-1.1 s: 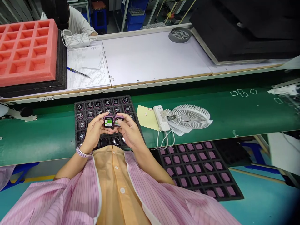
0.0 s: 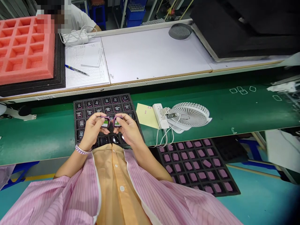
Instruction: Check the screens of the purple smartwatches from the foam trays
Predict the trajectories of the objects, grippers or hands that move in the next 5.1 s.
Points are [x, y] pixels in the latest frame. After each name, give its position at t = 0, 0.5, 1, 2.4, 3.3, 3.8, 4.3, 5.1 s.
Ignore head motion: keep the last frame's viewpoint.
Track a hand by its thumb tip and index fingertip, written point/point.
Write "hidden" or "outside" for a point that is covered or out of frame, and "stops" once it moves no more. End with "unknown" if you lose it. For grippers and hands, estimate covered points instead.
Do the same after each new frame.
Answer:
purple smartwatch: [105, 122] [104, 120] [103, 130] hidden hidden hidden hidden hidden
purple smartwatch: [117, 122] [117, 121] [114, 130] hidden hidden hidden hidden hidden
purple smartwatch: hidden hidden hidden [104, 122] [100, 109] stops
purple smartwatch: hidden hidden [133, 127] [117, 123] [119, 110] [119, 110] [119, 111] [119, 112]
left hand: [107, 118]/[104, 116] [111, 124]/[105, 115] [104, 134]/[105, 127] [111, 124]/[106, 119] [109, 111]/[103, 97] [107, 110]/[103, 98] stops
right hand: [115, 118]/[116, 116] [120, 120]/[115, 115] [114, 133]/[110, 124] [117, 121]/[115, 114] [124, 110]/[116, 97] [124, 110]/[116, 99] [123, 112]/[116, 101] [124, 113]/[116, 101]

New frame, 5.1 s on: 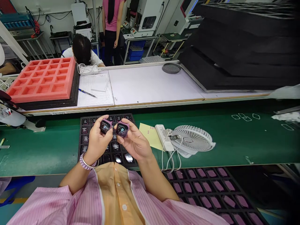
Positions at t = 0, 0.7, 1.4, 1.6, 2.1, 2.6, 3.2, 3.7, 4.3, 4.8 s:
purple smartwatch: [105, 126] [110, 126] [122, 165] [86, 203] outside [93, 212] [112, 172] [98, 156] [91, 148] [87, 146]
purple smartwatch: [122, 129] [132, 126] [165, 176] outside outside outside [140, 173] [116, 153] [107, 145] [102, 143]
left hand: [111, 128]/[108, 116] [117, 128]/[113, 116] [133, 169]/[121, 146] [96, 211]/[90, 178] outside outside/[92, 175] [122, 186]/[104, 150] [101, 160]/[96, 141] [94, 147]/[91, 134] [91, 153]/[87, 133]
right hand: [126, 131]/[120, 120] [137, 128]/[131, 117] [181, 187]/[156, 154] outside/[123, 202] unknown

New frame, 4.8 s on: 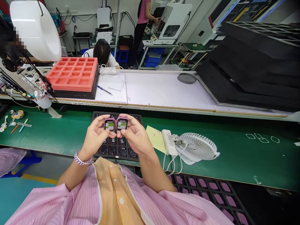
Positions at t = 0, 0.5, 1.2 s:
right hand: [118, 130]/[119, 116] [123, 120]/[122, 115] [122, 124]/[121, 116]

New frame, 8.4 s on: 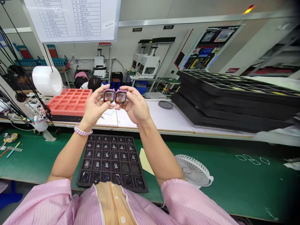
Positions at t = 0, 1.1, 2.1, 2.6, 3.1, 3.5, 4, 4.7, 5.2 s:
purple smartwatch: [109, 96] [109, 127] [109, 131] [116, 147] [121, 158] [124, 165] [127, 168] stops
purple smartwatch: [121, 97] [118, 129] [128, 131] [137, 135] [144, 138] [132, 164] [139, 171] [136, 170] [136, 170]
purple smartwatch: [85, 178] [85, 178] [85, 178] [85, 178] [85, 178] [85, 178] [85, 178] [86, 175] [86, 168]
left hand: [113, 103]/[109, 86] [113, 130]/[109, 120] [111, 134]/[109, 125] unknown
right hand: [125, 91]/[120, 89] [118, 132]/[117, 122] [133, 133]/[129, 127] [148, 177]/[160, 173] [137, 149]/[132, 146] [131, 166]/[131, 162] [138, 177]/[135, 167] [98, 182]/[98, 177] [95, 182]/[94, 178]

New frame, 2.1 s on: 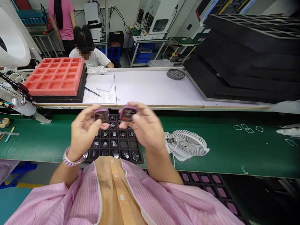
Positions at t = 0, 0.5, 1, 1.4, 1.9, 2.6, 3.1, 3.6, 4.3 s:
purple smartwatch: [101, 116] [113, 131] [119, 139] [122, 143] [125, 144] [124, 145] [124, 145] hidden hidden
purple smartwatch: [128, 114] [139, 117] [146, 119] [130, 143] [136, 147] [134, 145] [134, 145] hidden hidden
purple smartwatch: [85, 154] [85, 154] [85, 154] [85, 154] [85, 154] [86, 154] [84, 148] [101, 129] [106, 131]
purple smartwatch: [95, 154] [95, 154] [95, 154] [95, 154] [95, 154] [95, 154] [93, 155] [113, 132] [118, 133]
right hand: [134, 117]/[130, 108] [147, 158]/[159, 152] [137, 132]/[131, 128] [129, 145]/[129, 140] [135, 151]/[132, 142] [97, 159]/[97, 153] [95, 159]/[93, 156] [116, 134]/[111, 125] [122, 134]/[116, 126]

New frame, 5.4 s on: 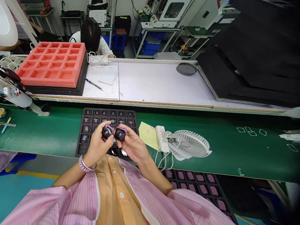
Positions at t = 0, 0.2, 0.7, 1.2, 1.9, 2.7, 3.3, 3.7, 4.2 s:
purple smartwatch: [120, 134] [121, 134] [121, 134] [120, 134] [120, 134] [121, 127] stops
left hand: [112, 135]/[111, 123] [111, 134]/[110, 122] [112, 135]/[110, 123] [111, 134]/[110, 123] [111, 135]/[110, 123] [106, 125]/[106, 118] [109, 130]/[107, 121] [110, 131]/[107, 123] [111, 134]/[108, 122]
right hand: [125, 137]/[119, 126] [126, 137]/[119, 126] [126, 136]/[119, 126] [125, 136]/[120, 126] [125, 137]/[119, 126] [122, 127]/[119, 118] [117, 130]/[117, 121] [117, 132]/[118, 121] [117, 134]/[118, 120]

